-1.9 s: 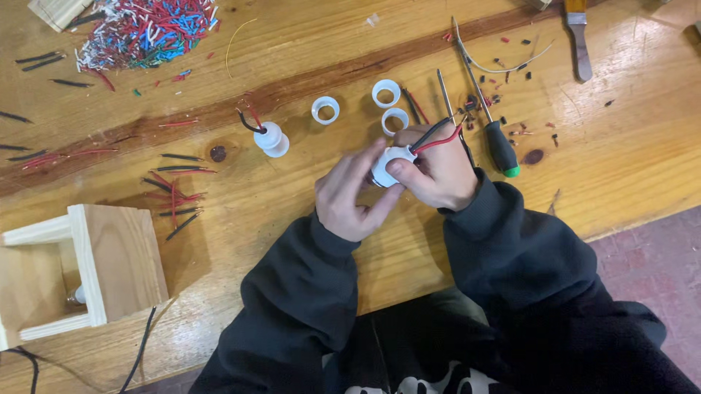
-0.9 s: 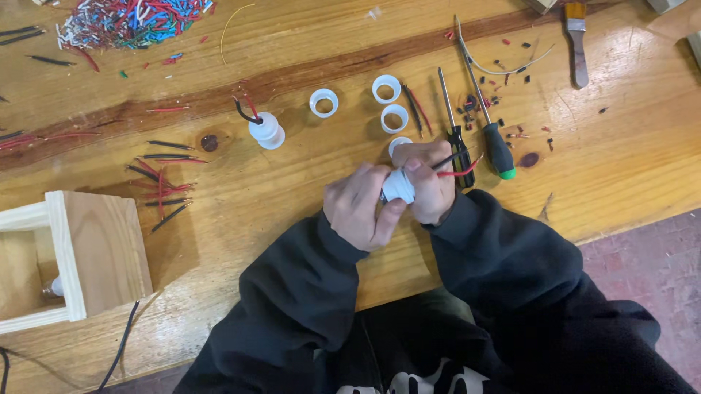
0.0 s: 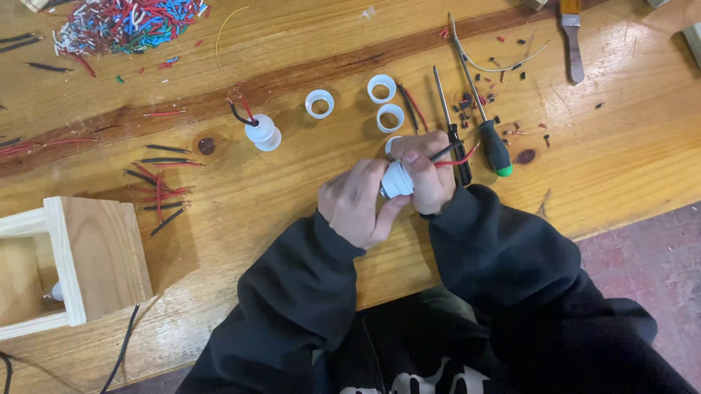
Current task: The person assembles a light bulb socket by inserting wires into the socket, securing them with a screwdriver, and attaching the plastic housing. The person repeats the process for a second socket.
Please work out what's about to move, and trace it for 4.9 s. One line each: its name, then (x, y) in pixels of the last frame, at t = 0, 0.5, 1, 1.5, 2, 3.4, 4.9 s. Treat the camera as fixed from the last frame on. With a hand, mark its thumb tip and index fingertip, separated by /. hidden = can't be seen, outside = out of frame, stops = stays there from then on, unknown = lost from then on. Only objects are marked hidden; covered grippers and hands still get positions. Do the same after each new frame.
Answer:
white plastic socket ring: (394, 181) (399, 176) (397, 177) (392, 181) (397, 186) (406, 202) (404, 187)
white plastic socket cap: (411, 173) (415, 169) (414, 172) (409, 175) (413, 179) (423, 194) (418, 180)
metal socket core with red and black wires: (401, 178) (404, 174) (404, 175) (399, 179) (404, 184) (412, 198) (411, 184)
left hand: (407, 197)/(391, 163) (412, 191)/(392, 160) (396, 184)/(390, 194) (398, 191)/(391, 183) (390, 176)/(397, 207) (398, 187)/(403, 223) (392, 180)/(402, 213)
right hand: (404, 155)/(413, 181) (415, 154)/(408, 174) (402, 153)/(410, 175) (400, 152)/(412, 179) (406, 156)/(415, 180) (410, 188)/(421, 194) (411, 170)/(419, 184)

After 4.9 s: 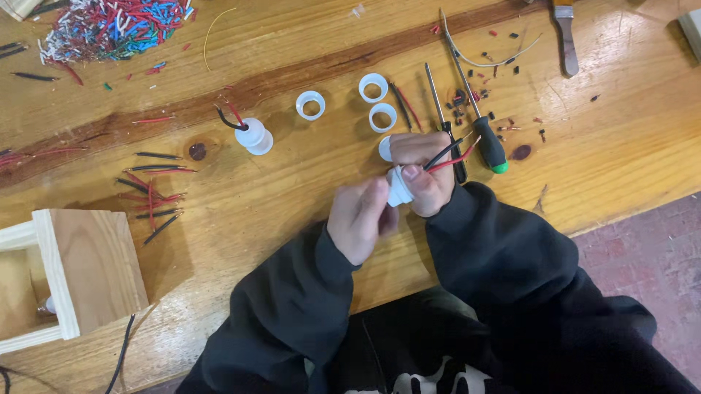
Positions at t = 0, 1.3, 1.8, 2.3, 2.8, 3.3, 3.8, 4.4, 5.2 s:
white plastic socket ring: (395, 187) (393, 184) (394, 181) (391, 186) (386, 183) (390, 180) (392, 181) (370, 159) (322, 138)
white plastic socket cap: (410, 180) (409, 176) (411, 174) (405, 179) (404, 179) (407, 175) (408, 173) (426, 149) (441, 143)
metal socket core with red and black wires: (402, 184) (399, 182) (400, 179) (397, 182) (394, 181) (397, 178) (398, 177) (409, 156) (424, 149)
left hand: (382, 181)/(394, 214) (413, 196)/(387, 164) (399, 194)/(386, 188) (383, 185)/(385, 195) (392, 192)/(383, 182) (401, 193)/(385, 169) (413, 200)/(384, 165) (366, 169)/(368, 159) (331, 154)/(311, 142)
right hand: (402, 170)/(411, 183) (402, 162)/(408, 185) (404, 156)/(404, 181) (398, 162)/(406, 182) (397, 161)/(409, 183) (398, 157)/(405, 181) (403, 155)/(395, 174) (434, 128)/(426, 149) (446, 120)/(432, 145)

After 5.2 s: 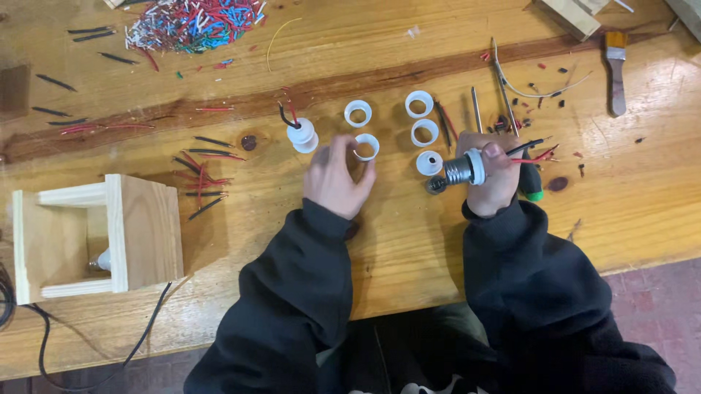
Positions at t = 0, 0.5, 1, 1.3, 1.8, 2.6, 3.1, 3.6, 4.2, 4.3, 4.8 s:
white plastic socket cap: (479, 166) (474, 168) (449, 173) (425, 182) (431, 158) (420, 163) (409, 172) (414, 174) (428, 155) (434, 147) (433, 146)
metal socket core with red and black wires: (461, 170) (457, 172) (432, 178) (409, 188) (400, 175) (405, 174) (403, 183) (400, 203) (403, 210) (401, 209) (350, 182)
left hand: (371, 162)/(355, 148) (372, 156)/(351, 157) (402, 177)/(368, 159) (419, 202)/(415, 167) (407, 184)/(396, 161) (417, 188)/(399, 156) (413, 185)/(401, 155) (416, 197)/(409, 201) (418, 194)/(411, 200) (418, 192)/(411, 196) (359, 153)/(355, 156)
right hand: (487, 144)/(469, 167) (485, 146)/(464, 169) (457, 148)/(445, 177) (419, 171)/(430, 193) (419, 179)/(421, 148) (418, 179)/(414, 145) (404, 192)/(401, 159) (410, 190)/(404, 159) (422, 175)/(418, 141) (428, 170)/(424, 135) (421, 161)/(434, 122)

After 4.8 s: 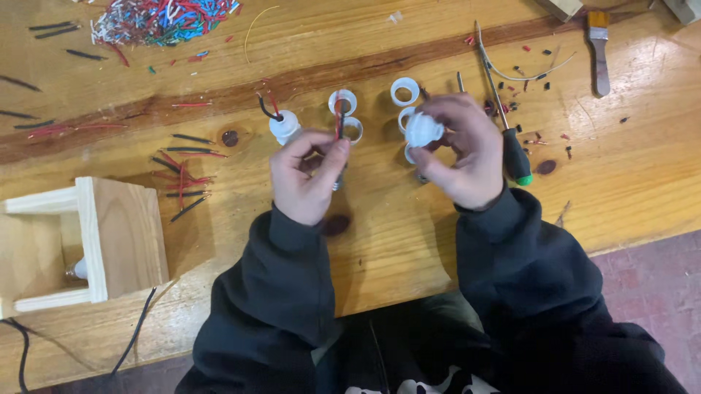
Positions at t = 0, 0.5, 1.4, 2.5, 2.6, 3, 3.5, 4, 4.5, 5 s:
white plastic socket cap: (423, 130) (358, 167) hidden hidden hidden (354, 164) stops
metal socket core with red and black wires: (338, 172) (340, 145) (378, 159) (380, 160) (374, 160) (342, 137) (311, 135) (308, 140) (308, 144) (314, 146)
black and yellow screwdriver: (463, 96) (463, 96) (463, 96) (463, 96) (476, 139) (421, 131) (400, 167) (394, 172) (394, 178) (393, 181)
left hand: (347, 141)/(343, 145) (349, 141)/(346, 143) (377, 153)/(378, 132) (383, 165)/(385, 142) (380, 161)/(385, 142) (338, 139)/(338, 120) (289, 127)/(308, 116) (281, 130)/(309, 125) (282, 142)/(314, 133) (284, 144)/(318, 136)
right hand: (411, 147)/(424, 106) (358, 174)/(361, 153) (369, 172)/(381, 156) (465, 154)/(480, 136) (468, 147)/(474, 131) (439, 145)/(416, 109) (420, 183)/(393, 165) (416, 184)/(388, 167) (420, 185)/(389, 174) (421, 178)/(389, 175)

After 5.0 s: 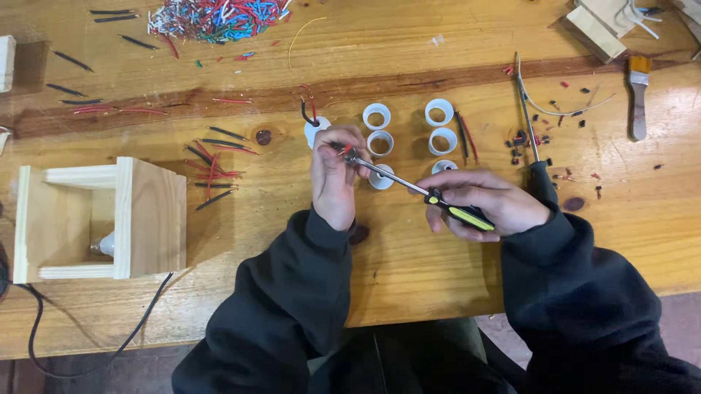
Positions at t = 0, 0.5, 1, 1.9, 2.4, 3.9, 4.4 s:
black and yellow screwdriver: (432, 197) (427, 194) (438, 176) stops
left hand: (321, 149)/(354, 144) (325, 150)/(355, 141) (351, 162)/(355, 140) stops
right hand: (449, 198)/(417, 191) (439, 202)/(412, 189) (441, 189)/(434, 166) (454, 172)/(440, 173) (451, 178)/(441, 180) (451, 177)/(438, 181) (448, 181)/(442, 167)

